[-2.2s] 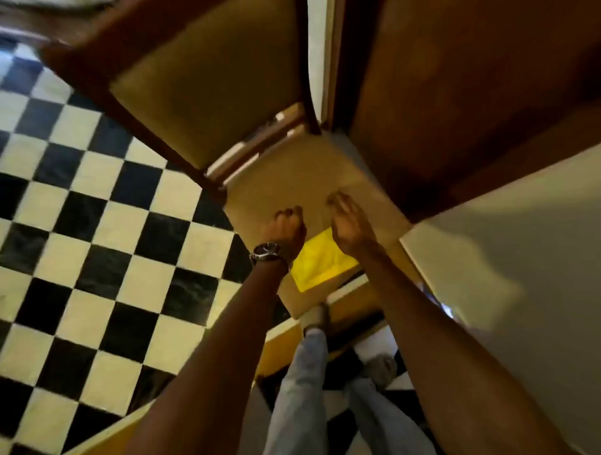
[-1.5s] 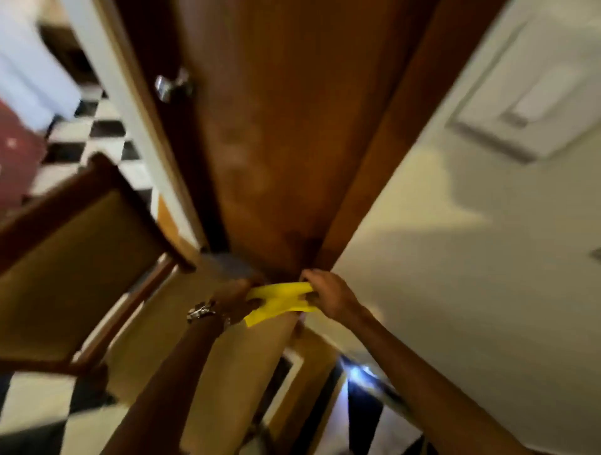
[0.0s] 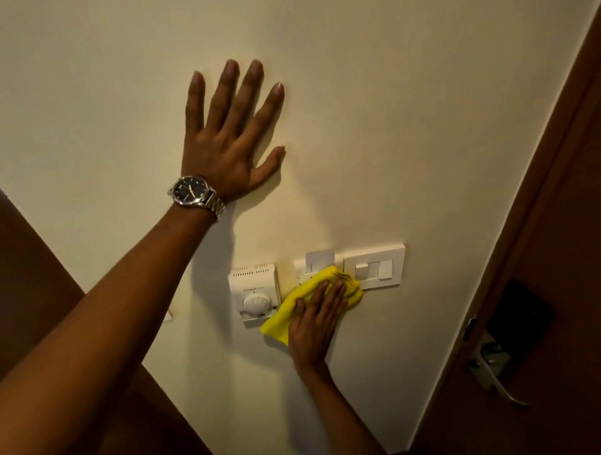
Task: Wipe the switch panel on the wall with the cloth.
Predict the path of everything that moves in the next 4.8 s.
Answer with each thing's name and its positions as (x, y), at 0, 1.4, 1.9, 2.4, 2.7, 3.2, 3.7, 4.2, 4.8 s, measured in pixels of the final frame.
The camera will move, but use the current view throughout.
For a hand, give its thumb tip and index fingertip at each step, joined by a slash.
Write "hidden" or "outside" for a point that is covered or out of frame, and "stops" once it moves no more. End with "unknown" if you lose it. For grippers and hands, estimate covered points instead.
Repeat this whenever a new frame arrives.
yellow cloth: (310, 300) (332, 303) (327, 305) (323, 300) (319, 301) (318, 300) (312, 301) (313, 317) (305, 308)
right hand: (304, 298)/(332, 282) (317, 302)/(337, 276) (309, 309)/(327, 285) (304, 308)/(314, 283) (299, 309)/(315, 283) (300, 308)/(311, 282) (292, 308)/(307, 281) (298, 325)/(312, 297) (302, 300)/(332, 290)

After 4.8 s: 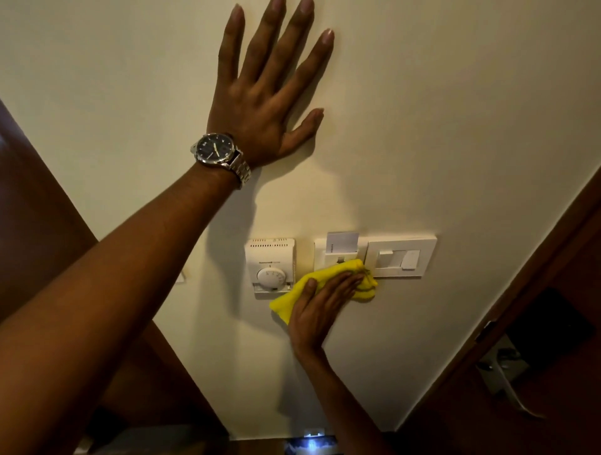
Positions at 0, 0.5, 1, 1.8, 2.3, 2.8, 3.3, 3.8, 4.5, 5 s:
yellow cloth: (322, 288) (338, 286) (333, 283) (332, 284) (330, 278) (339, 286) (342, 287) (332, 284) (347, 274) (340, 301)
left hand: (319, 94)/(310, 20) (318, 94)/(310, 20) (320, 97)/(316, 22) (317, 94)/(312, 22) (319, 98)/(315, 28) (321, 101)/(321, 27) (318, 97)/(319, 22) (317, 99)/(319, 24) (316, 96)/(317, 22) (315, 129)/(306, 52)
right hand: (319, 278)/(351, 273) (322, 285)/(348, 266) (303, 298)/(326, 262) (329, 274)/(360, 267) (329, 269)/(361, 262) (324, 283)/(356, 269) (308, 305)/(329, 268) (315, 282)/(343, 262) (332, 270)/(362, 253) (347, 281)/(374, 262)

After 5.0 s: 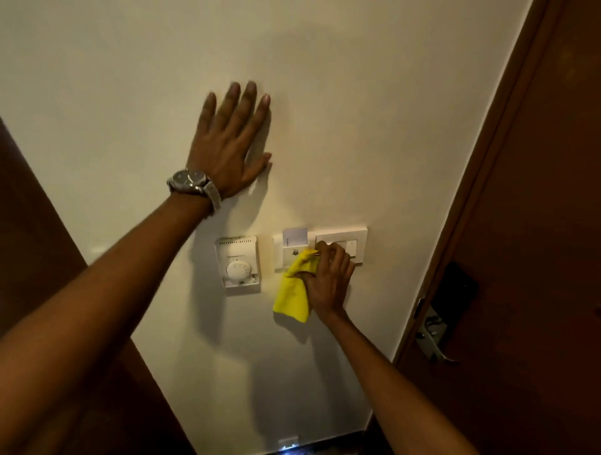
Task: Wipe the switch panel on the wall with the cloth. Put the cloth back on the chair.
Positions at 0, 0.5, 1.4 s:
yellow cloth: (297, 286) (222, 397) outside
left hand: (266, 147)/(256, 95) (231, 428)/(201, 385) outside
right hand: (302, 269)/(321, 251) (222, 379)/(243, 366) outside

